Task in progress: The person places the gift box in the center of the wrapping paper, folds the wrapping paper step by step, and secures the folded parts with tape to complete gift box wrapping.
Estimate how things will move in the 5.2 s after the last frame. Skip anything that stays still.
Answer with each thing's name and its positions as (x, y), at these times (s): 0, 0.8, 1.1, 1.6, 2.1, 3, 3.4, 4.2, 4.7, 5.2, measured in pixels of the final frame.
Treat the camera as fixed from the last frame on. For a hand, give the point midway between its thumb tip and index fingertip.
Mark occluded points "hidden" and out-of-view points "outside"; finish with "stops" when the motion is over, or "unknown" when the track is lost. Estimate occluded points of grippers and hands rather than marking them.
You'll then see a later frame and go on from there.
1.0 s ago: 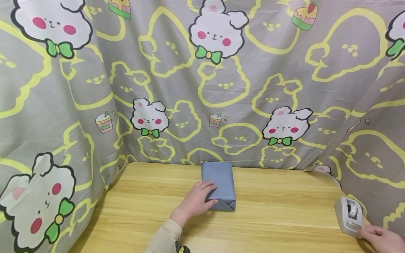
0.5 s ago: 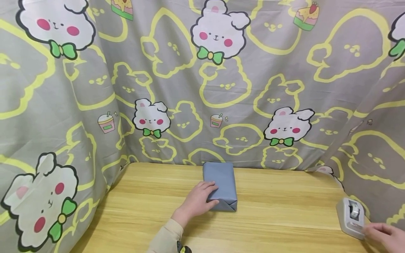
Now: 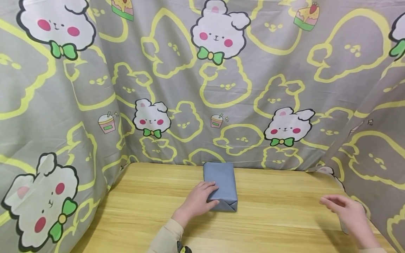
piece of clear tape: (321, 202) (244, 187) (228, 196) (221, 201) stops
left hand: (219, 195) (219, 195) (219, 195) (219, 196) (219, 196) (219, 196) (219, 196) (219, 197) (208, 184) (206, 187)
right hand: (323, 200) (247, 181) (231, 189) (224, 194) (225, 194) (228, 193) (225, 192) (228, 194) (239, 190) (236, 191)

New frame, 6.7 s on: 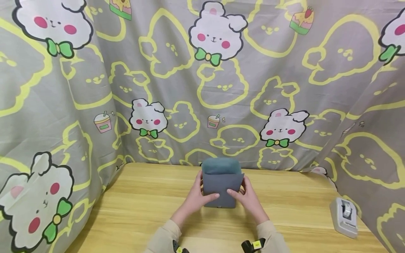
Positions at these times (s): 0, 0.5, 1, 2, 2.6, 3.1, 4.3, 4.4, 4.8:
right hand: (234, 182) (230, 175) (232, 176) (237, 175) (237, 175) (237, 174) (237, 183) (238, 182) (239, 177)

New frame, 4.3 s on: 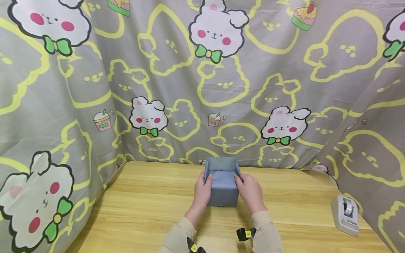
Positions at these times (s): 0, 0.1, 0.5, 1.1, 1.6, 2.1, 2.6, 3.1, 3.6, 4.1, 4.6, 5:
right hand: (238, 182) (239, 181) (240, 176) (241, 172) (239, 179) (241, 182) (237, 181) (234, 173) (236, 173) (236, 168) stops

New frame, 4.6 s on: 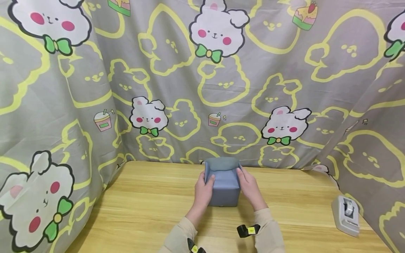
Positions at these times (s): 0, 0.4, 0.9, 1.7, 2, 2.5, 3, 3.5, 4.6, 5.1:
left hand: (212, 174) (212, 173) (212, 174) (212, 174) (212, 174) (212, 173) (211, 173) (210, 173) (211, 168) (207, 165)

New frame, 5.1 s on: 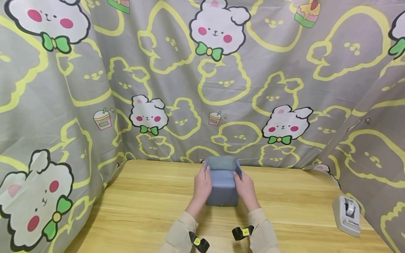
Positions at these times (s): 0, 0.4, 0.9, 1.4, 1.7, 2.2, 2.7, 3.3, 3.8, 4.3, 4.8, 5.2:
left hand: (207, 165) (207, 162) (208, 162) (212, 171) (213, 172) (213, 171) (214, 170) (212, 170) (214, 167) (211, 173) (214, 174) (215, 174)
right hand: (236, 173) (236, 174) (235, 174) (236, 170) (238, 166) (240, 163) (238, 174) stops

